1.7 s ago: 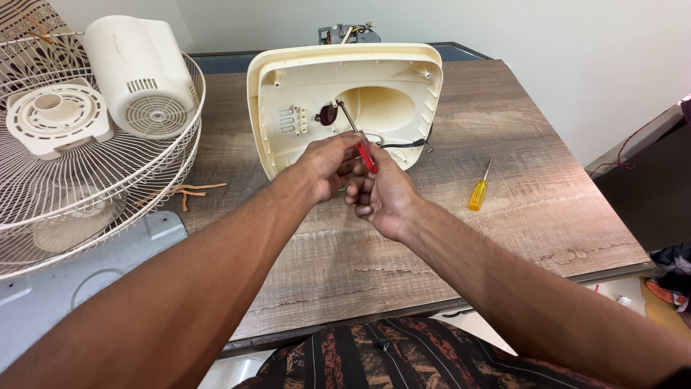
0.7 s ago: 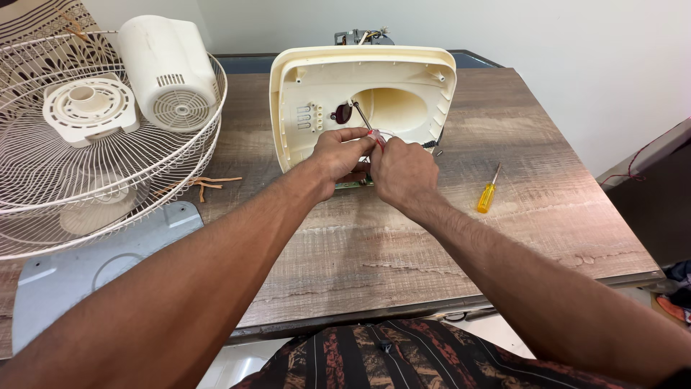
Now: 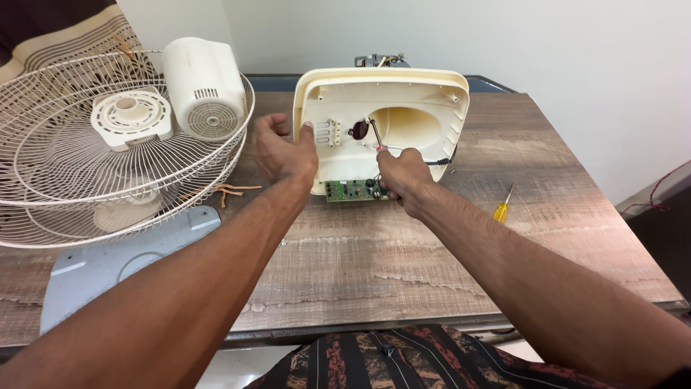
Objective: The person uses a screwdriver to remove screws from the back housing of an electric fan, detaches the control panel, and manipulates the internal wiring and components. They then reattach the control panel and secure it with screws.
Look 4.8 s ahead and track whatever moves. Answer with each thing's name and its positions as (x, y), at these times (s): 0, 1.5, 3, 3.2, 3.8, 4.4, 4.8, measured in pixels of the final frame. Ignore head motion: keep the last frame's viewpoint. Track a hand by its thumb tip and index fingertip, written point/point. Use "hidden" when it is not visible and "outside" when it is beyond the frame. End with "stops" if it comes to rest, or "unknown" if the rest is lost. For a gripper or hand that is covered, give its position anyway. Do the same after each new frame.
red-handled screwdriver: (382, 150) (384, 154) (377, 218) (379, 230) (379, 236) (380, 241) (377, 243)
left hand: (308, 129)/(284, 122) (307, 132)/(292, 108) (350, 211)/(358, 224) (352, 227)/(360, 237) (357, 233)/(363, 247) (356, 239)/(364, 250) (353, 239)/(362, 252)
right hand: (382, 151)/(386, 176) (385, 146)/(385, 164) (403, 230)/(400, 215) (407, 239)/(404, 222) (408, 243)/(404, 232) (410, 250)/(403, 235) (405, 250)/(398, 237)

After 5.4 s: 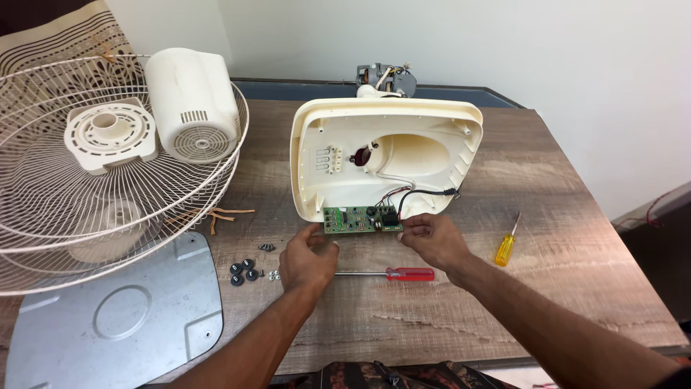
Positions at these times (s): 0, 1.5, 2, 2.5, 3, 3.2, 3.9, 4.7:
green circuit board: (362, 219) (360, 181) (362, 185) (366, 185) (367, 183) (367, 182) (360, 170) (362, 163)
left hand: (334, 247)/(315, 227) (328, 179)/(316, 169) (331, 179)/(320, 174) (334, 175)/(322, 172) (335, 174)/(325, 171) (336, 173)/(325, 169) (334, 178)/(311, 156) (345, 191)/(315, 162)
right hand: (401, 239)/(404, 228) (403, 190)/(405, 184) (408, 173)/(420, 164) (423, 150)/(431, 141) (428, 179)/(420, 172) (423, 188)/(410, 158) (391, 160)/(393, 158) (395, 153)/(397, 149)

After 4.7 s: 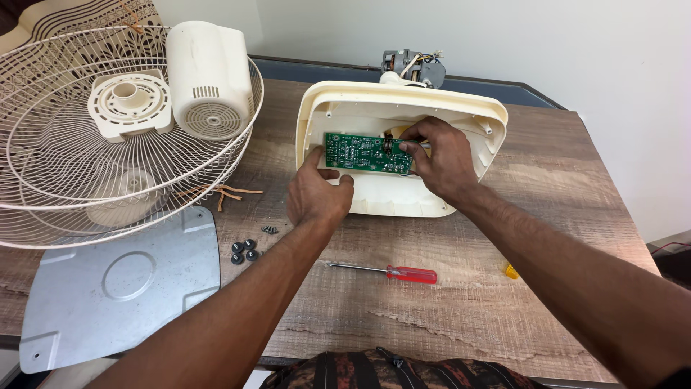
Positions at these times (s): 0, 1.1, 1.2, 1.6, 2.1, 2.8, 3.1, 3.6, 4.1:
green circuit board: (368, 153) (374, 151) (374, 152) (368, 162) (384, 164) (378, 171) (367, 174) (364, 171) (358, 163)
left hand: (346, 181)/(318, 148) (350, 180)/(328, 149) (350, 180)/(328, 149) (345, 173)/(327, 152) (377, 155)/(364, 120) (346, 166)/(347, 143) (328, 174)/(331, 165) (332, 185)/(331, 180) (330, 173)/(321, 165)
right hand: (402, 146)/(406, 142) (407, 146)/(413, 139) (405, 147)/(411, 140) (409, 165)/(416, 158) (397, 196)/(410, 179) (405, 193)/(417, 181) (410, 191)/(411, 171) (404, 176)/(413, 154) (397, 166)/(407, 156)

